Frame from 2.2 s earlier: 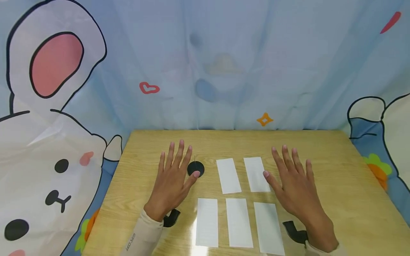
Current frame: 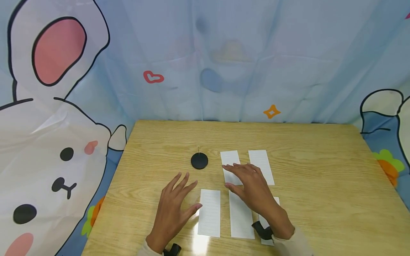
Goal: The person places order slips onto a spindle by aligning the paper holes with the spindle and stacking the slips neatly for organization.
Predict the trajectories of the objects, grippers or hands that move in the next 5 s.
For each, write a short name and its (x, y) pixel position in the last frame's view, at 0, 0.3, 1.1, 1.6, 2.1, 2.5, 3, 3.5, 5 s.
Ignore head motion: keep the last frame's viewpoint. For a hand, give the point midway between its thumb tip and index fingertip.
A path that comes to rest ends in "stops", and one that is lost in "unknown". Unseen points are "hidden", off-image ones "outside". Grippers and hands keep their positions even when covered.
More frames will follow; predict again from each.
white lined order slip: (209, 213) (209, 213) (209, 213) (209, 213) (209, 213) (209, 213) (209, 213) (210, 213) (202, 192)
left hand: (211, 191) (211, 194) (211, 202) (214, 208) (215, 212) (215, 215) (215, 215) (214, 215) (204, 201)
right hand: (236, 175) (234, 176) (225, 184) (222, 189) (222, 191) (222, 192) (221, 192) (222, 196) (223, 179)

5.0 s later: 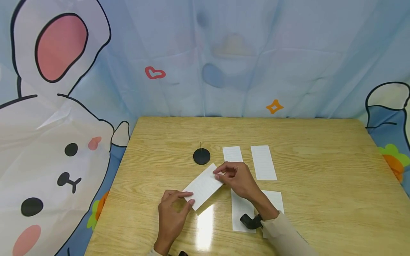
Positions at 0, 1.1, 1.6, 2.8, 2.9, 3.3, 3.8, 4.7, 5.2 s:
white lined order slip: (204, 187) (198, 180) (196, 172) (189, 155) (189, 153) (188, 148) (189, 145) (189, 148) (190, 151)
left hand: (206, 195) (195, 182) (191, 171) (185, 152) (185, 151) (184, 145) (185, 142) (186, 144) (187, 147)
right hand: (225, 174) (225, 170) (224, 166) (217, 150) (217, 149) (216, 144) (215, 141) (215, 144) (216, 147)

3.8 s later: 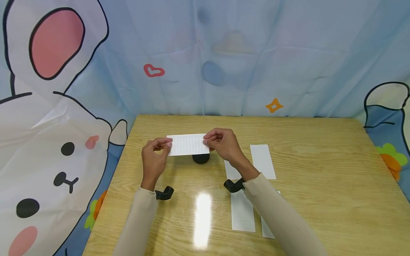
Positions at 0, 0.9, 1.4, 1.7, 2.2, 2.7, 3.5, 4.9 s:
white lined order slip: (188, 144) (189, 147) (190, 150) (190, 152) (191, 155) (191, 156) stops
left hand: (184, 141) (185, 143) (186, 146) (187, 148) (189, 150) (190, 152) (191, 154) (195, 152)
right hand: (215, 141) (215, 143) (216, 147) (216, 149) (216, 151) (216, 153) (216, 155) (219, 151)

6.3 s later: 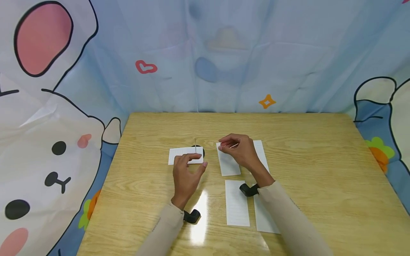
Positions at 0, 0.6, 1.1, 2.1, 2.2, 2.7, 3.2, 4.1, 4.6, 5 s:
left hand: (215, 158) (224, 162) (228, 164) (233, 165) (234, 165) (236, 167) stops
right hand: (230, 144) (232, 142) (233, 141) (236, 141) (236, 141) (237, 143) stops

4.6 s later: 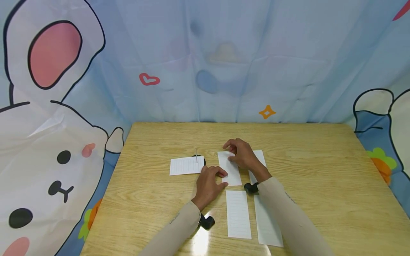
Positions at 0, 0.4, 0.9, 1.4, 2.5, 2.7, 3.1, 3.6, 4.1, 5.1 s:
white lined order slip: (229, 169) (230, 168) (231, 170) (233, 170) (225, 159) (223, 159) (220, 158) (215, 156) (209, 154) (195, 151)
left hand: (238, 178) (238, 178) (237, 179) (237, 178) (228, 165) (225, 163) (221, 161) (214, 157) (208, 154) (193, 149)
right hand: (237, 153) (239, 155) (241, 156) (245, 155) (246, 154) (245, 153) (244, 153) (240, 151) (235, 150) (222, 147)

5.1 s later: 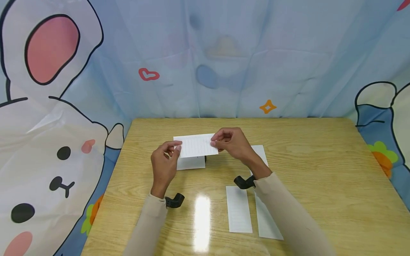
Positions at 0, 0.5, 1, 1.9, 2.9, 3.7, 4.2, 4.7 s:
white lined order slip: (196, 146) (189, 145) (186, 145) (185, 147) (186, 147) (186, 147) (187, 151) (188, 154)
left hand: (194, 144) (187, 144) (183, 143) (183, 144) (184, 145) (184, 146) (186, 148) (187, 152)
right hand: (223, 142) (216, 142) (212, 142) (211, 143) (211, 144) (211, 144) (213, 148) (213, 150)

